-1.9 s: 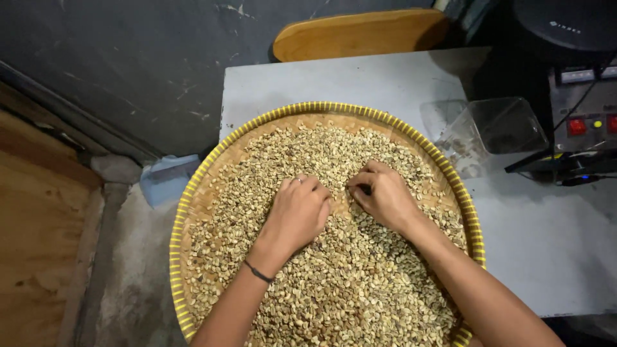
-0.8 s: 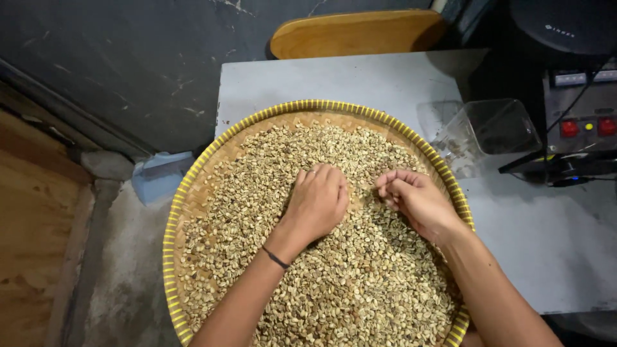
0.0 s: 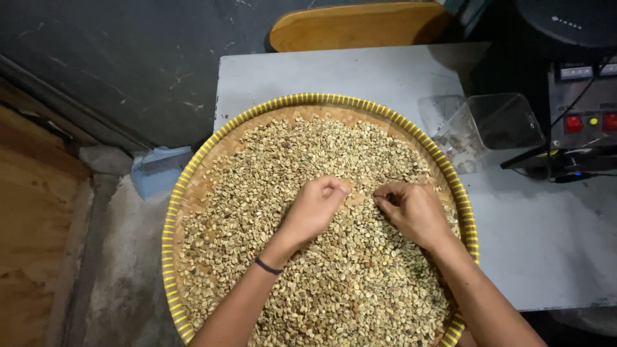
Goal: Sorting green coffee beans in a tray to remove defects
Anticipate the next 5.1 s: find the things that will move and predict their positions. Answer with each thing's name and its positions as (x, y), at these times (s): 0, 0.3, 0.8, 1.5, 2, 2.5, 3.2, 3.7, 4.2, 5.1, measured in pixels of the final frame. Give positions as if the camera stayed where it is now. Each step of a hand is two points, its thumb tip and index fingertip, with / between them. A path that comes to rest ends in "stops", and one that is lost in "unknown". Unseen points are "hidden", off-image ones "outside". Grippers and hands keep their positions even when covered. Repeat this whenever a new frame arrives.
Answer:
left hand: (346, 195)/(352, 195) (355, 206)/(366, 206) (354, 216)/(358, 217) (350, 227)/(356, 231) (348, 206)/(348, 219) (341, 184)/(344, 187) (359, 199)/(365, 200) (360, 198)/(356, 199) (313, 168)/(321, 179) (307, 226)/(310, 226)
right hand: (377, 204)/(373, 198) (377, 199)/(377, 198) (387, 211)/(380, 209) (383, 219)/(383, 214) (387, 199)/(382, 196) (380, 207)/(381, 204) (408, 185)/(410, 185) (398, 183)/(399, 192) (385, 191)/(383, 189) (335, 227)/(330, 222)

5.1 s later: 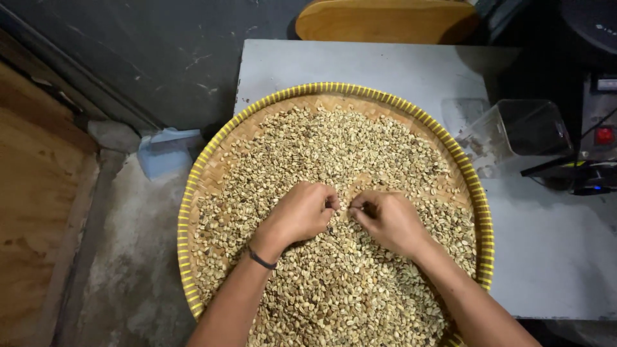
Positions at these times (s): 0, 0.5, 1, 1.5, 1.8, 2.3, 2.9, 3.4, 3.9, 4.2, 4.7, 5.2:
left hand: (328, 217)/(331, 218) (334, 220)/(338, 221) (340, 205)/(341, 210) (327, 205)/(337, 204) (319, 227)/(327, 222) (317, 207)/(319, 214) (298, 182)/(311, 189) (321, 211)/(326, 211) (310, 219)/(321, 206) (309, 221)/(317, 214) (312, 213)/(320, 212) (305, 218)/(315, 215)
right hand: (354, 221)/(350, 216) (373, 211)/(365, 205) (367, 227)/(363, 228) (385, 211)/(372, 211) (346, 234)/(336, 231) (350, 220)/(346, 221) (334, 214)/(326, 214) (350, 203)/(348, 206) (349, 203)/(338, 206) (335, 217)/(324, 210) (335, 221)/(326, 216) (334, 227)/(329, 223)

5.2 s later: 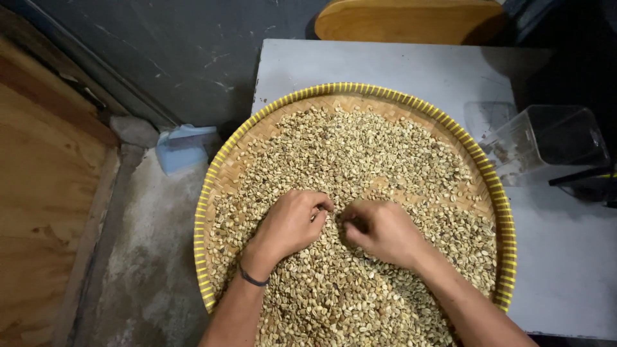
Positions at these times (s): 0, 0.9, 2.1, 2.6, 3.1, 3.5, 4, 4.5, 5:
left hand: (320, 221)/(330, 219) (331, 214)/(329, 217) (342, 236)/(351, 237) (343, 236)/(349, 234) (345, 213)/(347, 219) (343, 201)/(345, 211) (345, 206)/(346, 209) (363, 231)/(374, 233) (389, 249)/(396, 249)
right hand: (349, 232)/(344, 227) (389, 190)/(378, 201) (366, 187)/(363, 191) (392, 198)/(389, 198) (389, 236)/(383, 235) (382, 237)/(379, 236) (410, 213)/(404, 213) (407, 253)/(397, 247) (423, 220)/(415, 225)

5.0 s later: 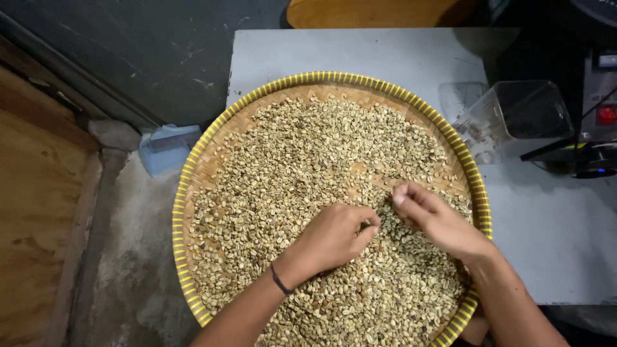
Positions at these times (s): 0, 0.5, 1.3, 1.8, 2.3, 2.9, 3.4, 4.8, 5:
green coffee beans: (329, 217) (330, 216) (347, 207) (347, 207) (347, 207) (347, 207) (338, 213) stops
left hand: (365, 232)/(373, 232) (370, 233)/(370, 239) (370, 200)/(384, 166) (355, 185)/(349, 150) (348, 190)/(343, 157) (338, 191)/(329, 160) (335, 193)/(321, 156) (324, 184)/(335, 186) (332, 188)/(337, 189)
right hand: (398, 201)/(391, 207) (410, 192)/(404, 185) (372, 177)/(354, 175) (419, 161)/(442, 189) (549, 92)/(545, 105) (519, 110)/(509, 97) (355, 192)/(380, 143) (377, 184)/(372, 177) (375, 189)/(370, 181)

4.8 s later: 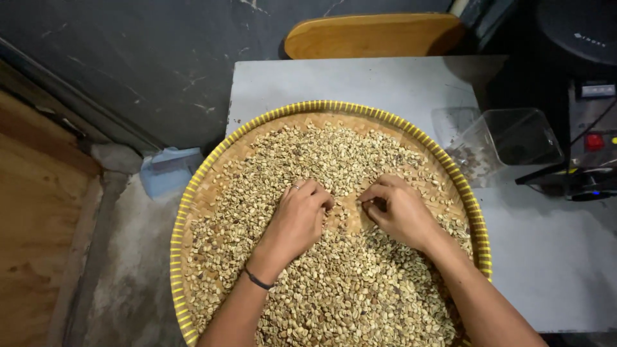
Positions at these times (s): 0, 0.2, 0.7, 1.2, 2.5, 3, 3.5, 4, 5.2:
green coffee beans: (328, 241) (327, 239) (325, 239) (325, 239) (320, 224) (321, 223) (320, 229) (325, 234) (327, 243)
left hand: (317, 212)/(328, 213) (325, 216)/(330, 217) (336, 221)/(339, 219) (334, 193)/(333, 198) (338, 199)/(347, 192) (330, 201)/(336, 207) (329, 200)/(339, 201) (329, 200)/(339, 200) (355, 217)/(361, 210)
right hand: (369, 211)/(364, 204) (367, 216)/(362, 209) (408, 168)/(402, 169) (393, 190)/(391, 182) (390, 199)/(375, 192) (387, 197)/(372, 209) (402, 159)/(402, 151) (403, 165)/(395, 169) (397, 187)/(395, 186)

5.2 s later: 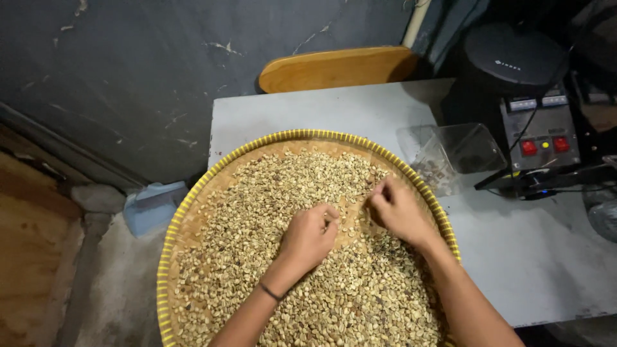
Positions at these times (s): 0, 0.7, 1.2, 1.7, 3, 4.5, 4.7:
left hand: (333, 234)/(339, 227) (376, 231)/(379, 230) (367, 220)/(363, 223) (353, 187)/(355, 186) (320, 174)/(326, 177) (351, 199)/(347, 198) (345, 204)/(340, 192)
right hand: (369, 203)/(367, 202) (397, 203)/(389, 205) (380, 213)/(378, 210) (377, 212)/(381, 210) (382, 189)/(380, 184) (373, 175)/(369, 167) (370, 173)/(367, 166)

